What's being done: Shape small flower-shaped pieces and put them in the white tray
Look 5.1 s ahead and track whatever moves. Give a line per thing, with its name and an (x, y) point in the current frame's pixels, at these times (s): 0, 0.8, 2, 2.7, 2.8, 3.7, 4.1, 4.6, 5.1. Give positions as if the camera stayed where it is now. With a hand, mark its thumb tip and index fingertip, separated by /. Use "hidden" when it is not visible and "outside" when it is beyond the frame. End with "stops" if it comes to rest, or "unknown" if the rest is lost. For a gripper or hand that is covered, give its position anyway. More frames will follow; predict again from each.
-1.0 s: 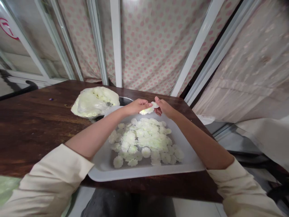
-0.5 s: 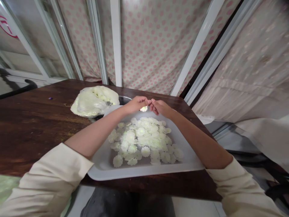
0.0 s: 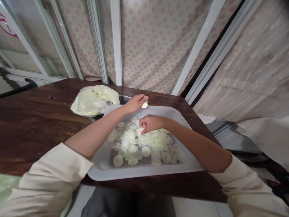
small stack of white flower-shaped pieces: (144, 105) (143, 106) (148, 103) (148, 102) (149, 100) (149, 102) (149, 102) (152, 102) (152, 100)
left hand: (149, 97)/(147, 103) (150, 100)/(145, 106) (151, 99)/(146, 104) (152, 93)/(148, 106) (152, 93)/(147, 106) (152, 96)/(149, 104) (153, 95)/(152, 108) (153, 100)/(151, 106) (156, 98)/(152, 108)
right hand: (142, 134)/(142, 129) (141, 120)/(144, 122) (149, 98)/(150, 106) (149, 98)/(148, 105) (150, 96)/(150, 104) (149, 100)/(150, 106) (150, 99)/(151, 107) (152, 95)/(151, 106) (151, 96)/(151, 103)

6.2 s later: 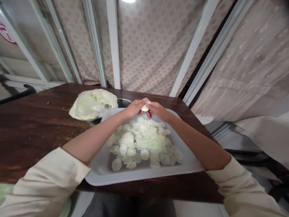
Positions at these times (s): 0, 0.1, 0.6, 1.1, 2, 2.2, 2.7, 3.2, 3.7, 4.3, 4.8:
small stack of white flower-shaped pieces: (145, 108) (146, 107) (149, 109) (151, 105) (152, 109) (150, 109) (147, 109) (141, 106) (142, 107) (145, 106) (146, 105)
left hand: (150, 99)/(150, 115) (151, 98)/(149, 114) (152, 106)/(147, 112) (152, 112)/(145, 113) (153, 106)/(150, 108) (152, 106)/(149, 109) (150, 106)/(145, 110) (143, 99)/(144, 103) (148, 101)/(145, 100) (149, 108)/(149, 102) (149, 101)/(145, 102)
right hand: (145, 103)/(146, 112) (145, 103)/(146, 111) (146, 100)/(149, 107) (150, 97)/(154, 100) (147, 101)/(149, 103) (146, 101)/(147, 105) (145, 105)/(147, 110) (149, 100)/(151, 114) (150, 98)/(151, 115) (146, 103)/(150, 109) (146, 102)/(148, 109)

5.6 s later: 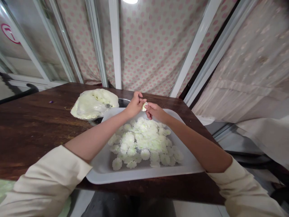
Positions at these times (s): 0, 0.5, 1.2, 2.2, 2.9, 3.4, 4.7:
left hand: (146, 100)/(142, 97) (146, 101)/(142, 99) (150, 99)/(144, 108) (151, 103)/(147, 108) (149, 99)/(145, 107) (143, 96)/(140, 103) (148, 98)/(143, 106)
right hand: (144, 105)/(148, 111) (148, 102)/(152, 108) stops

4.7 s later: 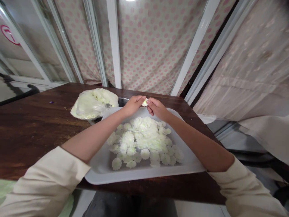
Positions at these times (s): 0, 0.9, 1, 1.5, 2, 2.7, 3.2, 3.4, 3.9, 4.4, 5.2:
left hand: (146, 97)/(142, 106) (148, 99)/(143, 105) (148, 100)/(143, 105) (147, 98)/(139, 104) (146, 97)/(140, 105) (145, 98)/(140, 106) (141, 95)/(138, 103) (141, 95)/(137, 102) (150, 100)/(144, 106) (146, 99)/(140, 106) (148, 100)/(143, 105)

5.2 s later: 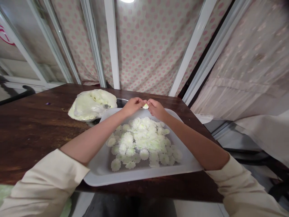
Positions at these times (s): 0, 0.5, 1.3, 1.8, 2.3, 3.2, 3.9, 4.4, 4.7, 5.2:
white flower-shaped piece: hidden hidden hidden (140, 100) (139, 103) (143, 111) hidden hidden hidden hidden
left hand: (147, 100)/(142, 106) (145, 99)/(139, 105) (144, 98)/(140, 106) (140, 96)/(138, 103) (142, 96)/(135, 104) (148, 100)/(138, 102) (146, 101)/(144, 104) (143, 98)/(142, 104) stops

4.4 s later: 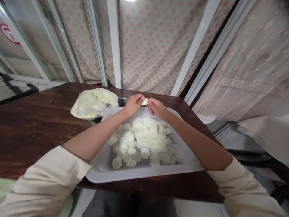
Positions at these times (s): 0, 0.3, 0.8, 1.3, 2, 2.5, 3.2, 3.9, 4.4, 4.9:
white flower-shaped piece: hidden hidden hidden (141, 98) (143, 105) (144, 107) hidden hidden hidden hidden
left hand: (144, 98)/(143, 103) (144, 98)/(142, 103) (144, 98)/(143, 103) (139, 95)/(138, 102) (146, 101)/(137, 98) (151, 112)/(146, 104) (148, 98)/(141, 103) (146, 101)/(143, 105) (144, 99)/(142, 104) (146, 96)/(141, 104)

